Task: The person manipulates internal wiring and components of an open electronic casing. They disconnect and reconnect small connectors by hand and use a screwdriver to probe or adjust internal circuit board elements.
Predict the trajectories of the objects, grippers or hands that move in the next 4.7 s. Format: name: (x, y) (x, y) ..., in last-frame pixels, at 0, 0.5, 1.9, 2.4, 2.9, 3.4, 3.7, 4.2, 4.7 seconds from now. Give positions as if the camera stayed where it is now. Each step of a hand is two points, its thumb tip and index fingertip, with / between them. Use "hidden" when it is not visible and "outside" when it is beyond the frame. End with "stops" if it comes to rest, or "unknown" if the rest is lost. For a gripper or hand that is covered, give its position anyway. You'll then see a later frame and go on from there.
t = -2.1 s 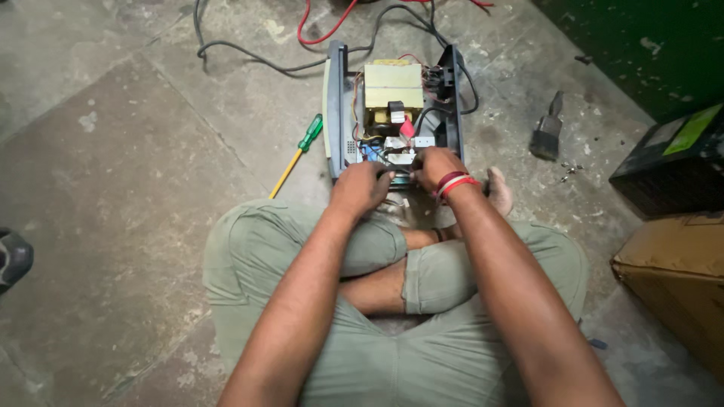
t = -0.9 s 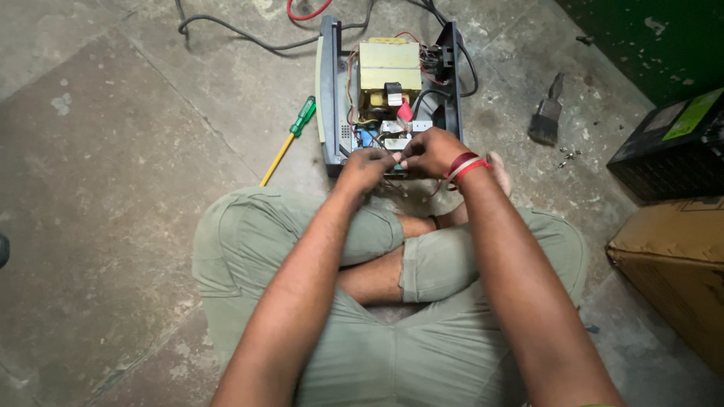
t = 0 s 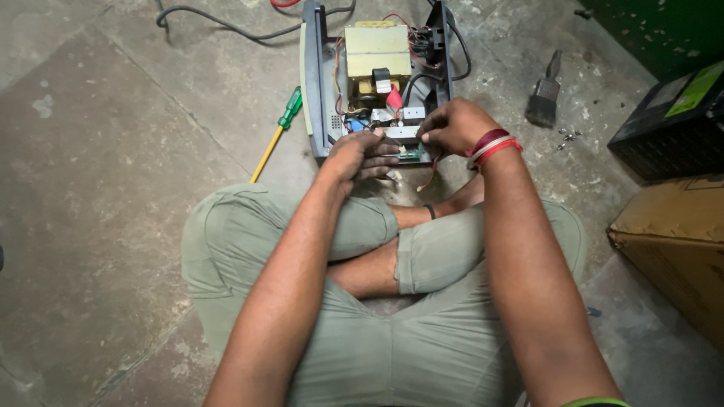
red and black wire with white connector: (397, 146) (389, 144) (383, 120) (356, 118) (358, 127) (354, 133) (356, 133) (355, 135) (378, 137)
left hand: (379, 130)/(385, 140) (378, 134)/(381, 145) (366, 106)/(375, 120) (335, 97)/(355, 102) (351, 105)/(348, 123) (347, 109)/(340, 123) (359, 135)/(351, 145) (366, 141)/(355, 151) (388, 141)/(403, 150)
right hand: (427, 140)/(425, 133) (435, 136)/(432, 130) (422, 120)/(421, 106) (444, 122)/(443, 110) (436, 108)/(423, 101) (492, 72)/(483, 69) (486, 72)/(483, 77) (492, 70)/(487, 75) (469, 77)/(468, 76)

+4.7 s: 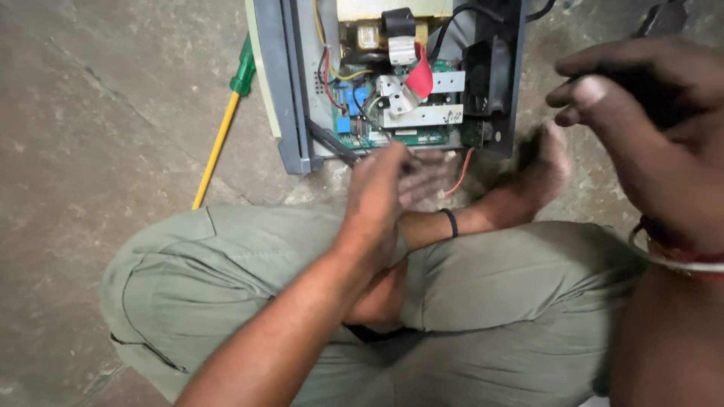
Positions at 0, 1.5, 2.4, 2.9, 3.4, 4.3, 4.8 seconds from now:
red wire with small white connector: (464, 172) (453, 150) (453, 142) (455, 140) (454, 142) hidden hidden
red and black wire with white connector: (382, 133) (363, 149) (363, 152) (369, 155) (369, 157) (375, 146) (378, 144)
thin black wire: hidden (393, 147) (393, 147) (373, 139) (375, 141) (389, 133) (395, 128)
left hand: (399, 145)/(421, 154) (444, 184)/(450, 155) (464, 231)/(445, 202) (424, 221)/(416, 187) (427, 217)/(416, 183) (434, 184)/(414, 145) (441, 191)/(427, 161)
right hand: (589, 86)/(580, 69) (471, 149)/(459, 136) (475, 143)/(464, 130) (473, 143)/(466, 129) (473, 144)/(464, 132) (435, 148)/(444, 142) (438, 147)/(434, 132)

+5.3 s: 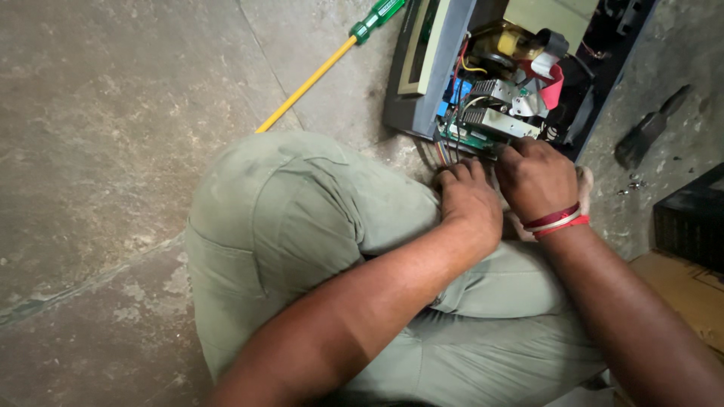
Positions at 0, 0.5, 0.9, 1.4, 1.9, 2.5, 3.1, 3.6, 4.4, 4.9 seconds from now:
red and black wire with white connector: (449, 148) (452, 148) (453, 148) (451, 146) (451, 145) (455, 142) (459, 138) (465, 128) (525, 157) (525, 153)
thin black wire: (458, 141) (461, 141) (462, 141) (461, 138) (462, 137) hidden hidden (491, 164) (523, 171) (523, 171)
left hand: (483, 206)/(471, 176) (487, 204)/(474, 176) (491, 204)/(476, 176) (494, 200)/(475, 174) (494, 200)/(474, 175) (494, 191)/(477, 169) (471, 205)/(472, 171) (453, 177)/(456, 168) (509, 150)/(508, 144) (513, 149)/(516, 143)
right hand: (501, 167)/(499, 151) (504, 165)/(500, 147) (502, 167)/(500, 148) (497, 161)/(498, 146) (497, 163)/(494, 145) (494, 153)/(493, 141) (571, 150)/(573, 133) (528, 177)/(510, 161) (543, 160)/(531, 153) (535, 160)/(526, 153)

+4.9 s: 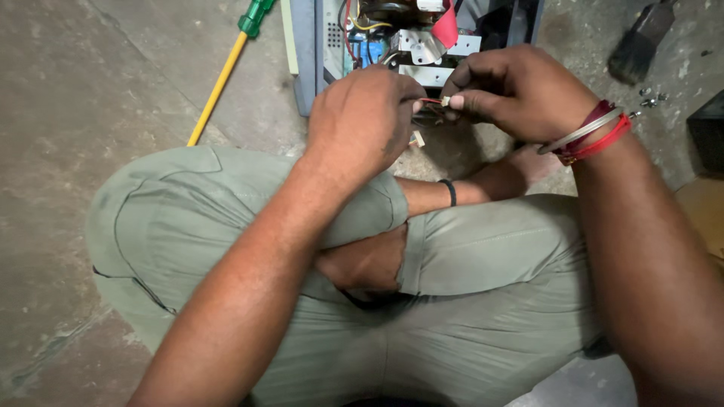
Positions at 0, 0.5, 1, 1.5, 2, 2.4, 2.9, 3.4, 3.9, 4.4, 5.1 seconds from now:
red and black wire with white connector: (433, 102) (423, 90) (386, 53) (390, 40) (383, 32) hidden hidden hidden hidden hidden hidden
thin black wire: (425, 121) (415, 119) (406, 118) (405, 95) (423, 82) (423, 84) (415, 86) (435, 89) (449, 87) (458, 83) (458, 84)
left hand: (411, 103)/(419, 93) (398, 88)/(400, 80) (359, 60)/(362, 48) (365, 56)/(367, 46) (370, 53)/(368, 42) (369, 121)/(369, 118) (418, 172)/(418, 127) (395, 89)/(394, 87) (370, 83)/(367, 85) (378, 98)/(377, 96) (370, 93)/(367, 92)
right hand: (456, 104)/(449, 98) (451, 100)/(447, 92) (439, 137)/(431, 110) (457, 128)/(456, 110) (477, 110)/(482, 92) (476, 112)/(481, 90) (476, 114)/(480, 93) (479, 105)/(484, 87) (487, 101)/(488, 84) (490, 96)/(489, 78) (489, 96)/(489, 77)

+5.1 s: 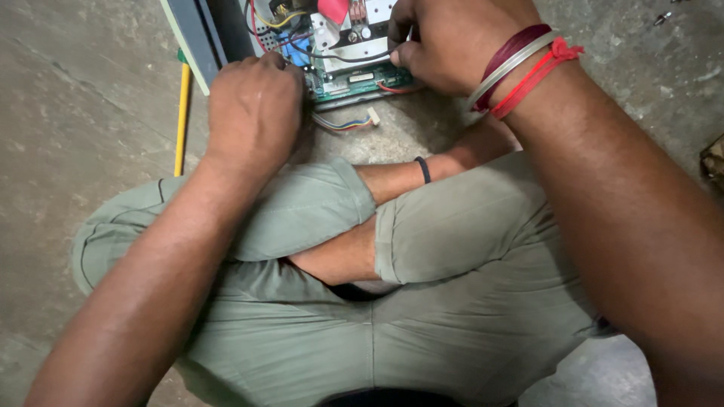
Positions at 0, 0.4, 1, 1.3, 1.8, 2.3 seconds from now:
left hand: (287, 92)/(288, 91) (287, 91)/(288, 90) (288, 92)/(291, 92) (293, 91)/(293, 98) (307, 92)/(297, 105) (310, 87)/(308, 95)
right hand: (401, 58)/(401, 35) (398, 59)/(401, 36) (400, 62)/(404, 42) (401, 63)/(401, 41) (399, 61)/(399, 41) (396, 80)/(395, 60)

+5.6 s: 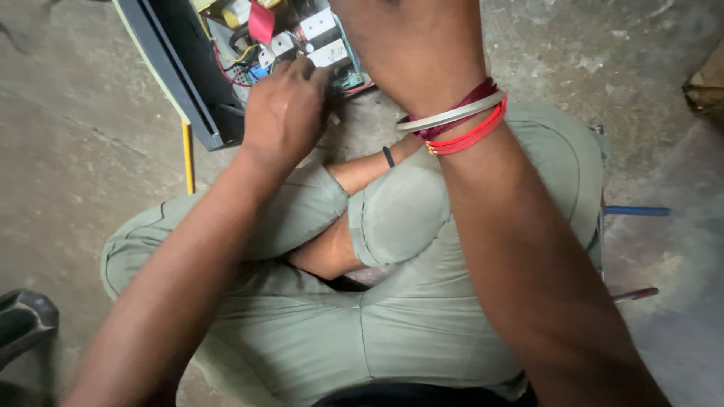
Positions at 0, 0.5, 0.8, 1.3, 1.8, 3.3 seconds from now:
red and black wire with white connector: hidden hidden hidden hidden (219, 88) (225, 74)
left hand: (318, 99)/(324, 77) (284, 112)/(280, 107) (287, 110)/(286, 102) (231, 99)/(229, 88) (216, 91)/(211, 85) (213, 90)/(214, 80)

